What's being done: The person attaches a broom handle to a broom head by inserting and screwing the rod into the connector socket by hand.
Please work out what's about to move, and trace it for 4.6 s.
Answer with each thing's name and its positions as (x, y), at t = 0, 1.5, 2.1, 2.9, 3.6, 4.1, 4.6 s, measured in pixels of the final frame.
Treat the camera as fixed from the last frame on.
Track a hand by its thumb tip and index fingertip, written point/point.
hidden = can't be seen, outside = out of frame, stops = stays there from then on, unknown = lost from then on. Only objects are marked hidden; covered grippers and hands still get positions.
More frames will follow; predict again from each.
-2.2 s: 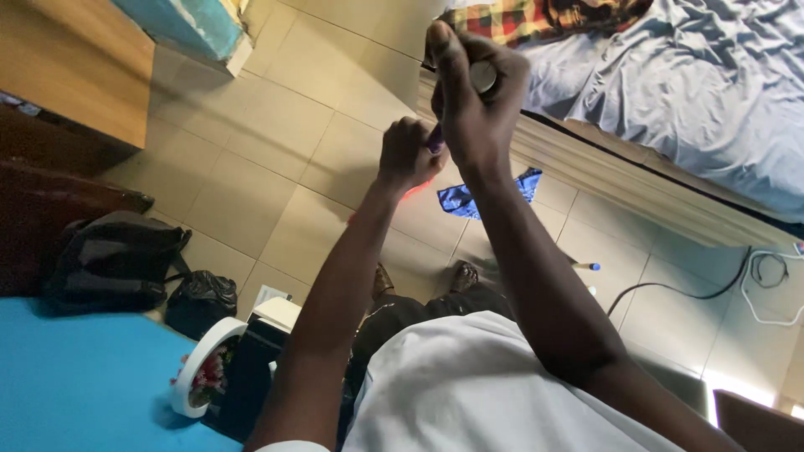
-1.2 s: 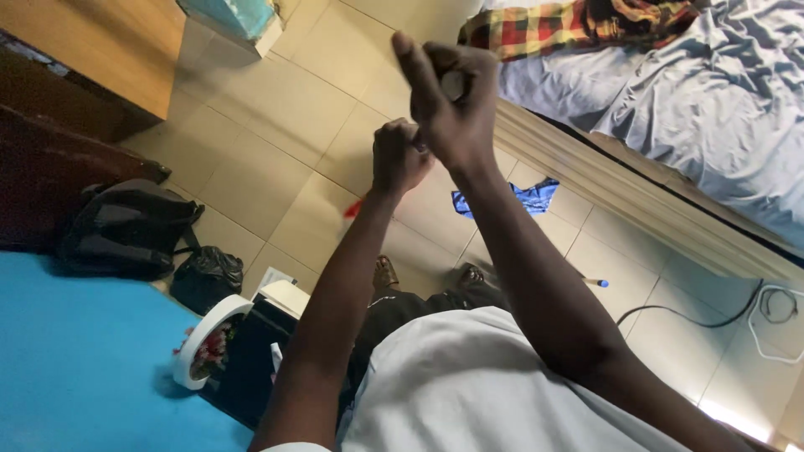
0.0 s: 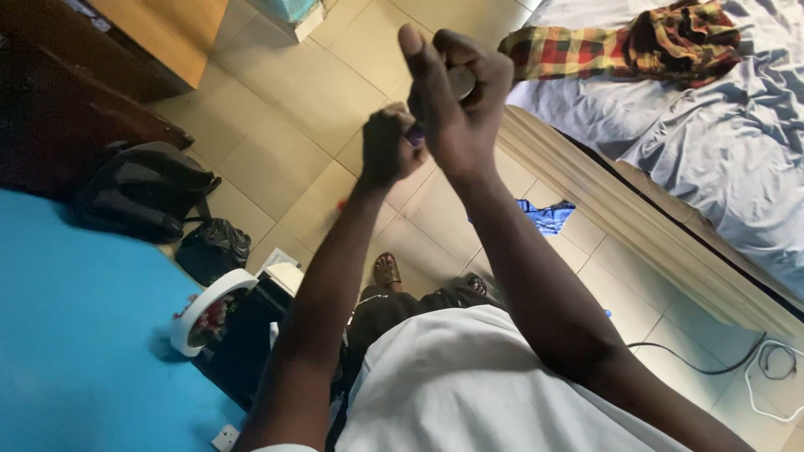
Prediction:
broom with red head and purple handle: (416, 133) (288, 143) (356, 137) (408, 183) (360, 237) (440, 232) (400, 250)
left hand: (421, 136)/(411, 135) (326, 148)/(320, 151) (381, 131)/(370, 138) (419, 166)/(409, 178) (382, 229)/(378, 227) (431, 206)/(424, 224) (389, 231)/(389, 237)
right hand: (414, 41)/(432, 98) (300, 159)/(327, 169) (292, 13)/(315, 60) (378, 130)/(417, 157) (394, 262)/(412, 261) (428, 201)/(465, 216) (386, 239)/(415, 254)

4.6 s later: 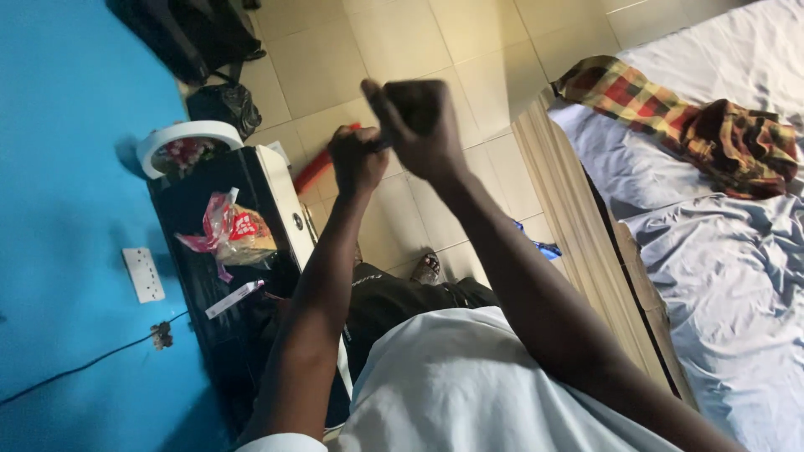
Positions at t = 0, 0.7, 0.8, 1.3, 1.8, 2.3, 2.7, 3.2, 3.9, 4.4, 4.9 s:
broom with red head and purple handle: (377, 143) (446, 93) (419, 89) (525, 130) (518, 97) (542, 146) (586, 138) (587, 137) (608, 203) (659, 227) (657, 245)
blue cloth: (543, 249) (543, 249) (543, 249) (543, 249) (543, 249) (543, 249) (543, 249) (543, 249) (600, 238) (583, 261) (610, 252)
left hand: (380, 138)/(377, 144) (456, 93)/(443, 104) (447, 99)/(431, 108) (528, 146)/(507, 147) (520, 116)/(510, 108) (537, 166)/(525, 160) (584, 162)/(553, 155) (566, 153)/(563, 143) (580, 213)/(579, 206) (631, 237)/(612, 225) (624, 259)/(611, 247)
right hand: (365, 86)/(385, 129) (477, 34)/(480, 78) (439, 87)/(449, 110) (596, 7)/(575, 76) (568, 52)/(552, 93) (627, 52)/(594, 92) (701, 45)/(684, 63) (707, 51)/(657, 108) (735, 142)/(681, 174) outside/(787, 217) outside/(790, 240)

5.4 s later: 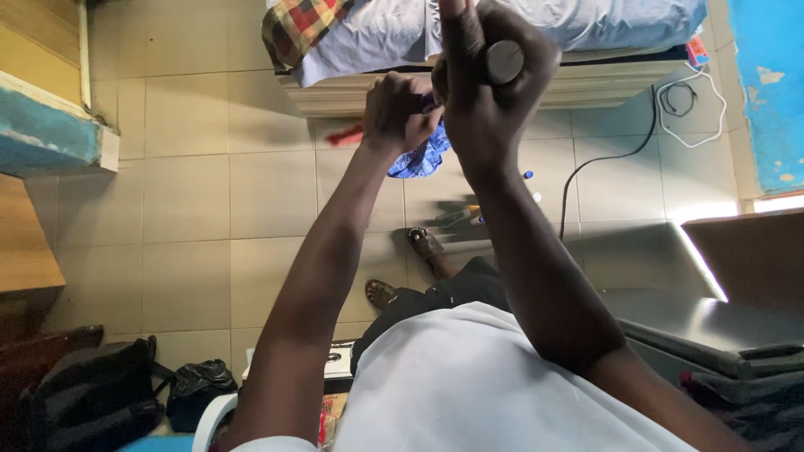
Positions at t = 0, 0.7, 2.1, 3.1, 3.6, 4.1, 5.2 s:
broom with red head and purple handle: (427, 103) (300, 149) (359, 145) (347, 148) (290, 139) (320, 153) (291, 163)
left hand: (439, 102)/(423, 106) (341, 149)/(336, 139) (374, 136)/(364, 144) (367, 136)/(355, 157) (305, 133)/(291, 143) (338, 143)/(324, 145) (316, 149)/(305, 159)
right hand: (453, 4)/(457, 67) (307, 140)/(332, 156) (295, 34)/(315, 75) (270, 41)/(292, 75) (219, 76)/(243, 89) (192, 92)/(201, 89) (150, 69)/(185, 91)

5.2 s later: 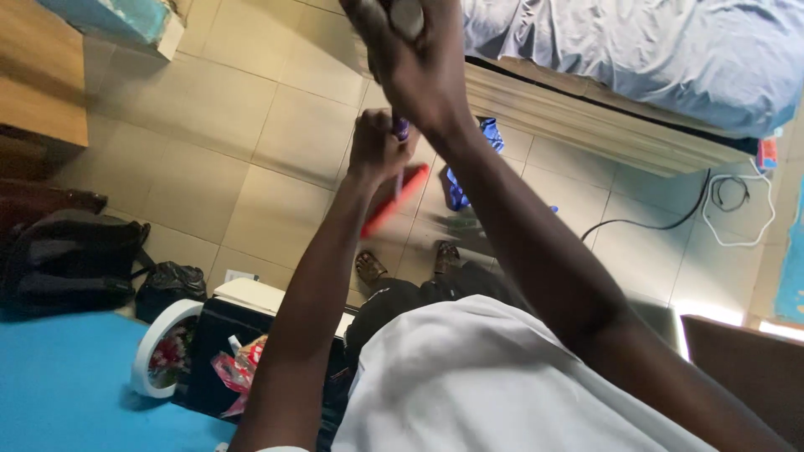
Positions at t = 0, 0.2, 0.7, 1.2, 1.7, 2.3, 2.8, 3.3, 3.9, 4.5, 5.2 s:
broom with red head and purple handle: (401, 128) (394, 117) (290, 134) (307, 135) (233, 160) (190, 170) (134, 207) (176, 238) (269, 293) (391, 256) (402, 270)
left hand: (415, 124)/(400, 130) (406, 112)/(384, 116) (330, 151)/(322, 143) (328, 122)/(311, 128) (285, 170)/(280, 168) (229, 151)/(223, 152) (192, 205)/(186, 200) (220, 203)/(212, 209) (295, 256)/(288, 257) (387, 240)/(380, 253) (398, 243)/(396, 259)
right hand: outside/(364, 23) outside/(375, 30) (293, 159)/(321, 169) (178, 13)/(231, 60) (246, 194)/(280, 199) outside/(77, 116) (146, 231)/(172, 226) outside/(39, 228) (294, 305)/(321, 294) (359, 262)/(384, 254) (344, 260)/(370, 263)

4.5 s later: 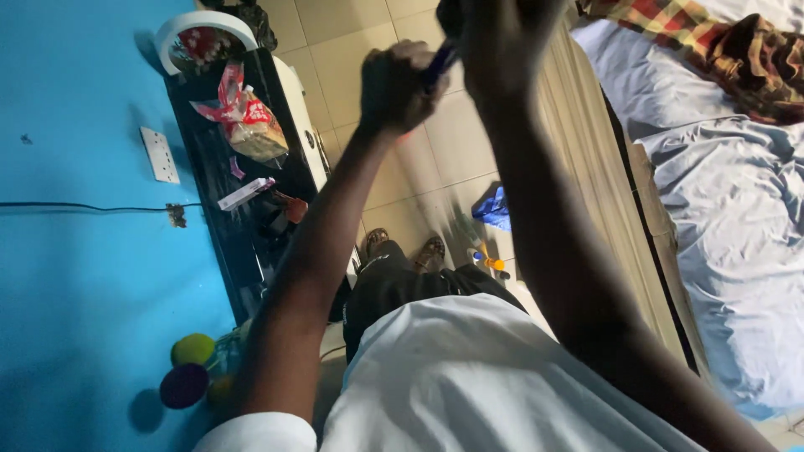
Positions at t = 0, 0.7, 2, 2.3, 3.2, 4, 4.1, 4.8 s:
broom with red head and purple handle: (438, 65) (435, 74) (488, 3) (427, 37) (445, 25) outside outside (645, 139)
left hand: (442, 76)/(426, 82) (448, 83)/(432, 93) (497, 24)/(487, 8) (459, 68)/(463, 42) (460, 73)/(450, 63) (587, 14)/(577, 6) (565, 28)/(560, 12) (640, 163)/(617, 160)
right hand: outside/(448, 20) outside outside (428, 7)/(451, 42) (449, 23)/(456, 49) outside outside outside/(760, 124)

